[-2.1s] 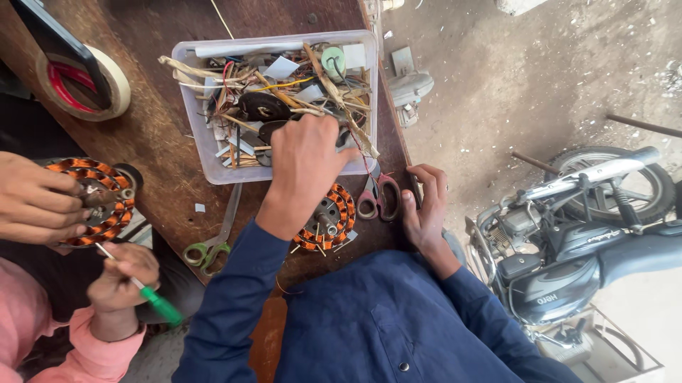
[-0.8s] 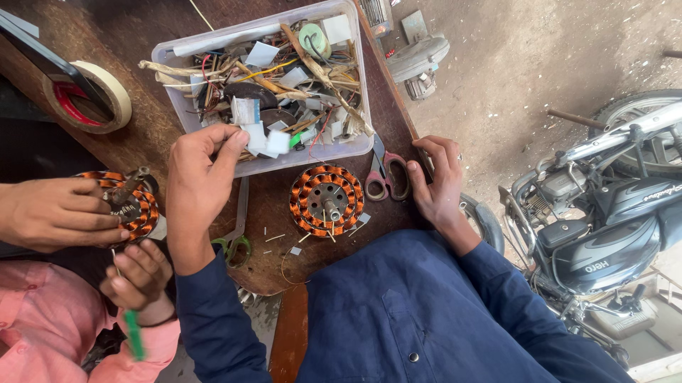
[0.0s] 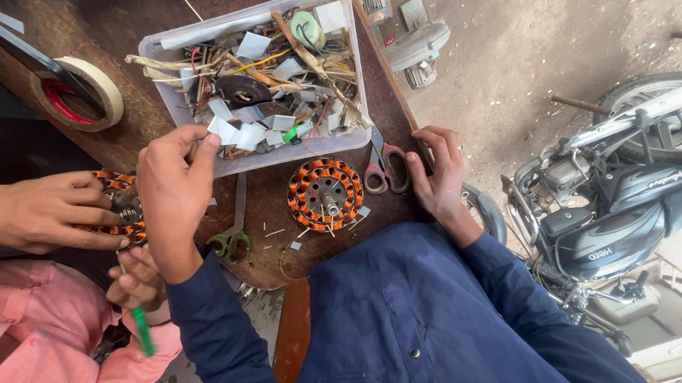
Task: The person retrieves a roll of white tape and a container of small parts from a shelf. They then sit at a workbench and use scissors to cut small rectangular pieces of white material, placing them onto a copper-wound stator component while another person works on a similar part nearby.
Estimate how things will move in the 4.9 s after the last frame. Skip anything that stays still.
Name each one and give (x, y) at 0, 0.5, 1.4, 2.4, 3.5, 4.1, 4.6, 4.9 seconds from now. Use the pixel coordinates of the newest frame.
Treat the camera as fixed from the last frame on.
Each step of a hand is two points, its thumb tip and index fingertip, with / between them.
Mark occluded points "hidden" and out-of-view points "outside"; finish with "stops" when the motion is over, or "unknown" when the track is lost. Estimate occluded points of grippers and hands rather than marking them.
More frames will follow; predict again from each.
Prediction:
clear plastic box of small parts: (256, 85) (256, 85) (256, 85) (226, 92) stops
white insulation paper square: (222, 130) (226, 136) (238, 141) hidden hidden hidden hidden hidden
left hand: (214, 135)/(208, 137) (218, 141)/(215, 145) (243, 148)/(244, 134) (255, 146)/(267, 130) (281, 252)/(287, 241) (351, 229)/(334, 204) (260, 112)/(252, 102) (231, 135)/(233, 122)
right hand: (410, 153)/(418, 135) (407, 153)/(416, 134) (388, 218)/(385, 211) (392, 214)/(384, 204) stops

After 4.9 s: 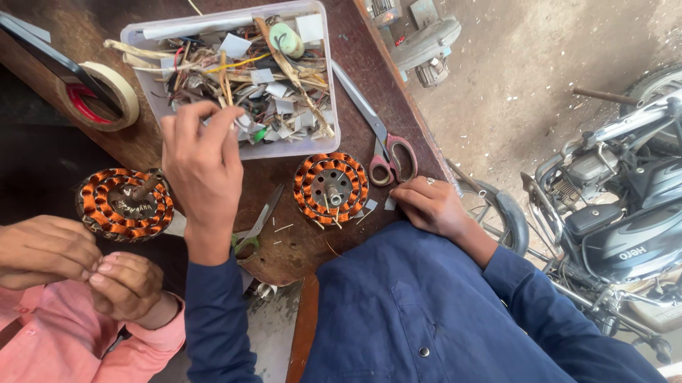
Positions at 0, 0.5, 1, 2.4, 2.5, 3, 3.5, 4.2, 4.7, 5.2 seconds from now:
small white paper piece: hidden hidden hidden hidden hidden hidden hidden (288, 171) (268, 128) (266, 203)
left hand: (236, 126)/(237, 113) (273, 103)/(261, 108) (267, 81)/(252, 61) (306, 331)/(261, 269) (292, 270)/(275, 233) (328, 121)/(326, 121) (324, 113)/(318, 117) (290, 177)/(283, 167) (271, 134)/(187, 76) (259, 211)/(258, 199)

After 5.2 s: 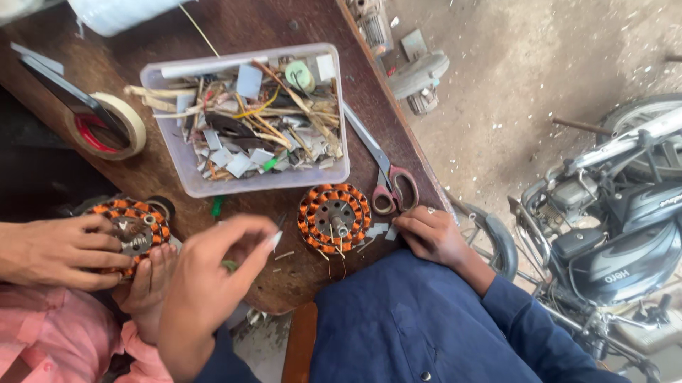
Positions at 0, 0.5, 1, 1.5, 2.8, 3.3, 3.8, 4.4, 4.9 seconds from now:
white insulation paper strip: hidden hidden hidden hidden hidden hidden (394, 221) (407, 225) (424, 235)
small white paper piece: (275, 240) (354, 259) stops
white insulation paper square: hidden hidden hidden hidden (254, 235) (283, 279) (303, 270) (323, 261) (323, 261)
left hand: (267, 247)/(265, 234) (338, 269)/(330, 262) (307, 165)/(304, 163) (294, 169)/(297, 166) (246, 236)/(246, 233) (276, 279)/(270, 272) (321, 251)/(316, 250) (338, 275)/(313, 280) (342, 273)/(329, 271)
right hand: (404, 232)/(396, 222) (404, 232)/(396, 222) (403, 234)/(394, 223) (400, 236)/(394, 226) (395, 226)/(395, 219) (399, 236)/(401, 221) (409, 223)/(409, 215) (420, 240)/(417, 230) (439, 232)/(433, 241)

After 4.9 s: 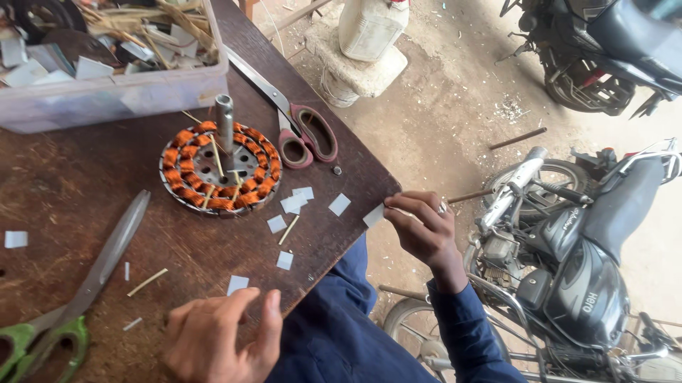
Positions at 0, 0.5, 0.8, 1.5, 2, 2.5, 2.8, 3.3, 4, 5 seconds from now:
large red-handled scissors: (283, 106) (283, 106) (283, 108) (402, 169) (346, 221) (345, 230) (332, 232) (326, 231) (310, 231) (333, 230)
white insulation paper strip: (374, 215) (286, 280) (269, 270) (249, 282) (281, 288) (272, 311) (264, 314) (272, 336) (277, 321) (265, 288)
left hand: (271, 289)/(247, 289) (271, 282)/(269, 274) (251, 286)/(243, 274) (236, 296)/(227, 285) (255, 303)/(249, 291) (252, 308)/(251, 298) (248, 311)/(247, 304) (259, 316)/(256, 298) (259, 322)/(248, 311) (245, 297)/(240, 285)
right hand: (390, 208)/(387, 213) (316, 265)/(318, 269) (303, 145)/(313, 122) (409, 197)/(403, 180) (307, 290)/(312, 244) (288, 297)/(308, 261) (273, 309)/(298, 262) (274, 312)/(293, 266) (267, 309)/(281, 272) (278, 293)/(297, 249)

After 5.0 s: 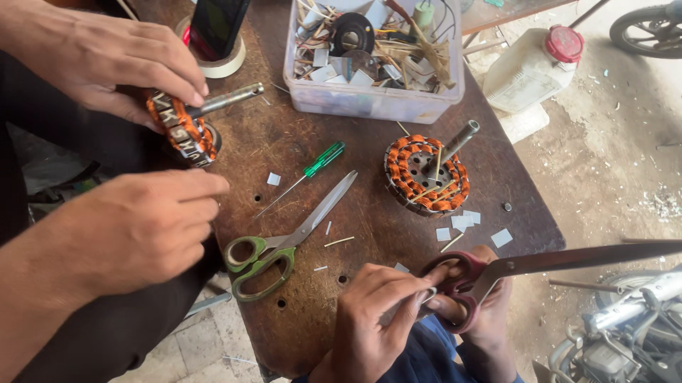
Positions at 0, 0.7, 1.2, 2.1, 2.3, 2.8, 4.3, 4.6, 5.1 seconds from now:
large red-handled scissors: (503, 267) (522, 262) (506, 267) (468, 268) (463, 268) (464, 271) (455, 274) (486, 295) (425, 299)
white insulation paper strip: (428, 294) (440, 287) (422, 298) (406, 289) (405, 286) (402, 286) (397, 284) (421, 276) (389, 232)
left hand: (420, 295)/(422, 283) (435, 293)/(431, 277) (266, 218)/(260, 206) (266, 218)/(265, 197) (265, 218)/(267, 194) (257, 204)/(256, 182) (421, 192)/(402, 201) (402, 146)/(411, 137) (377, 232)/(390, 227)
right hand: (431, 303)/(457, 271) (443, 296)/(469, 265) (427, 280)/(408, 265) (374, 274)/(375, 280) (370, 276)/(373, 279) (365, 272)/(373, 273) (442, 301)/(433, 284) (453, 284)/(451, 285) (410, 302)/(414, 309)

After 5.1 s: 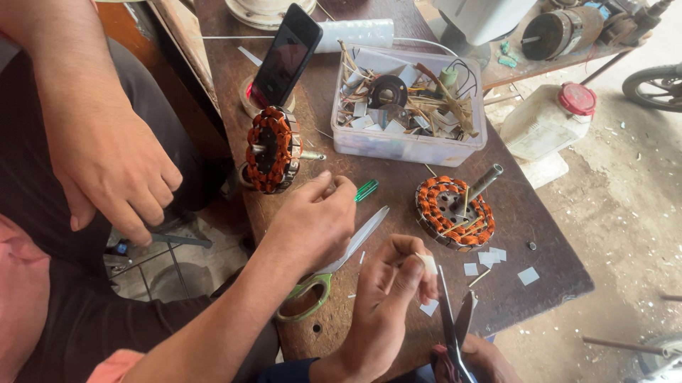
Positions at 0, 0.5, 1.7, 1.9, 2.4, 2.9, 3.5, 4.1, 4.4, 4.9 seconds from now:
large red-handled scissors: (453, 343) (443, 346) (452, 357) (436, 371) (434, 356) (431, 342) (427, 325) (556, 274) (570, 292) (574, 310)
white insulation paper strip: (427, 263) (415, 258) (406, 254) (411, 265) (416, 282) (415, 278) (414, 274) (451, 287) (475, 306) (503, 346)
left hand: (417, 262)/(428, 259) (409, 257)/(416, 253) (405, 250)/(410, 247) (399, 268)/(409, 266) (408, 287)/(415, 285) (225, 165)/(235, 161) (411, 274)/(413, 275) (444, 282)/(440, 284) (469, 304)/(466, 297) (498, 354)/(505, 332)
right hand: (437, 345)/(441, 354) (450, 370)/(431, 364) (452, 361)/(437, 371) outside outside/(419, 379) unknown

